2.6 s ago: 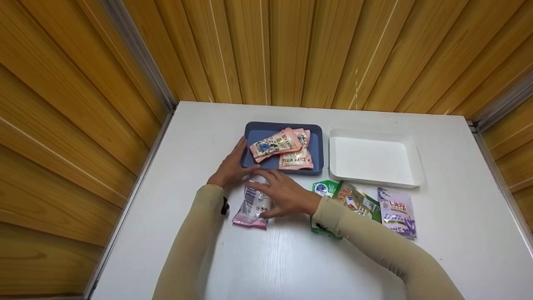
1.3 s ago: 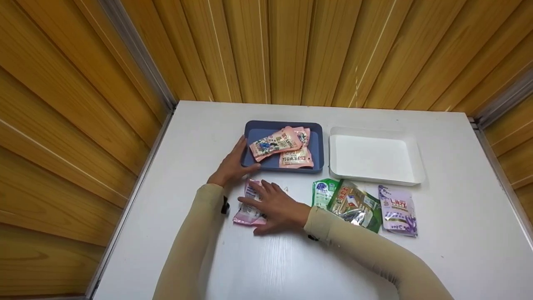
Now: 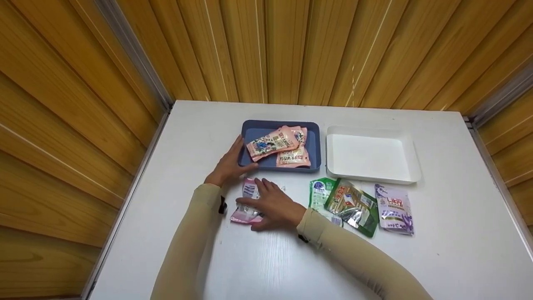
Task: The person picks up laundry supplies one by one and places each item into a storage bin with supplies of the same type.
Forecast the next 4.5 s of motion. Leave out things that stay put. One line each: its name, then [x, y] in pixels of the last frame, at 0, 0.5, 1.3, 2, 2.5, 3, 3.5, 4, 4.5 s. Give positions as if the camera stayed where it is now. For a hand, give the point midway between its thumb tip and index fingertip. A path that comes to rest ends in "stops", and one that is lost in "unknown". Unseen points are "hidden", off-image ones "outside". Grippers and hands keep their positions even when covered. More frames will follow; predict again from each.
pink and white packet: [249, 203] [249, 204] [251, 203] [252, 202] [254, 201] [257, 201] [264, 197] [268, 189] [272, 177]
right hand: [249, 217] [249, 217] [252, 214] [253, 212] [255, 211] [258, 211] [263, 209] [267, 201] [273, 188]

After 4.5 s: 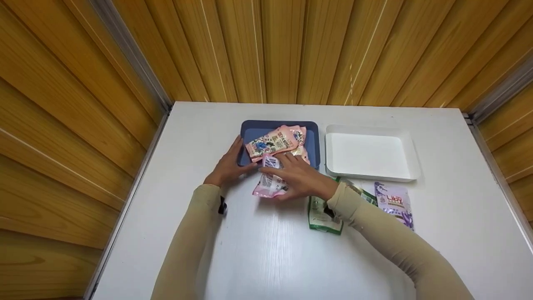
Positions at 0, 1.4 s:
pink and white packet: [271, 178] [282, 153]
right hand: [272, 188] [282, 163]

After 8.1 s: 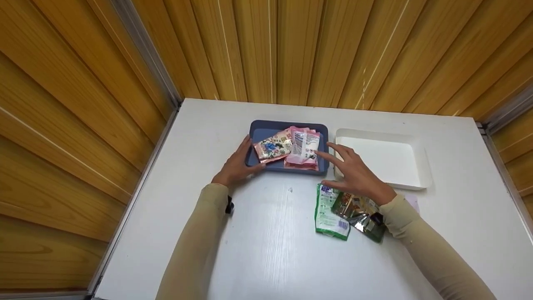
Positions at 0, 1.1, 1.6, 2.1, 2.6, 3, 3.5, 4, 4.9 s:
right hand: [323, 172] [346, 197] [346, 201] [341, 204] [335, 207] [331, 211] [328, 217] stops

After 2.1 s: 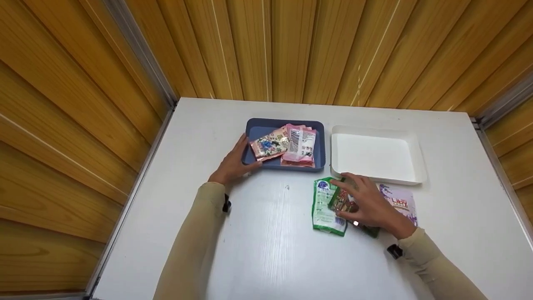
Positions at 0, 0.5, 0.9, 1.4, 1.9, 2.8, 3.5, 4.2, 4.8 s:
right hand: [337, 200] [332, 203] [328, 207] [325, 214] [323, 214] [321, 214] [319, 215] [318, 218] [318, 220]

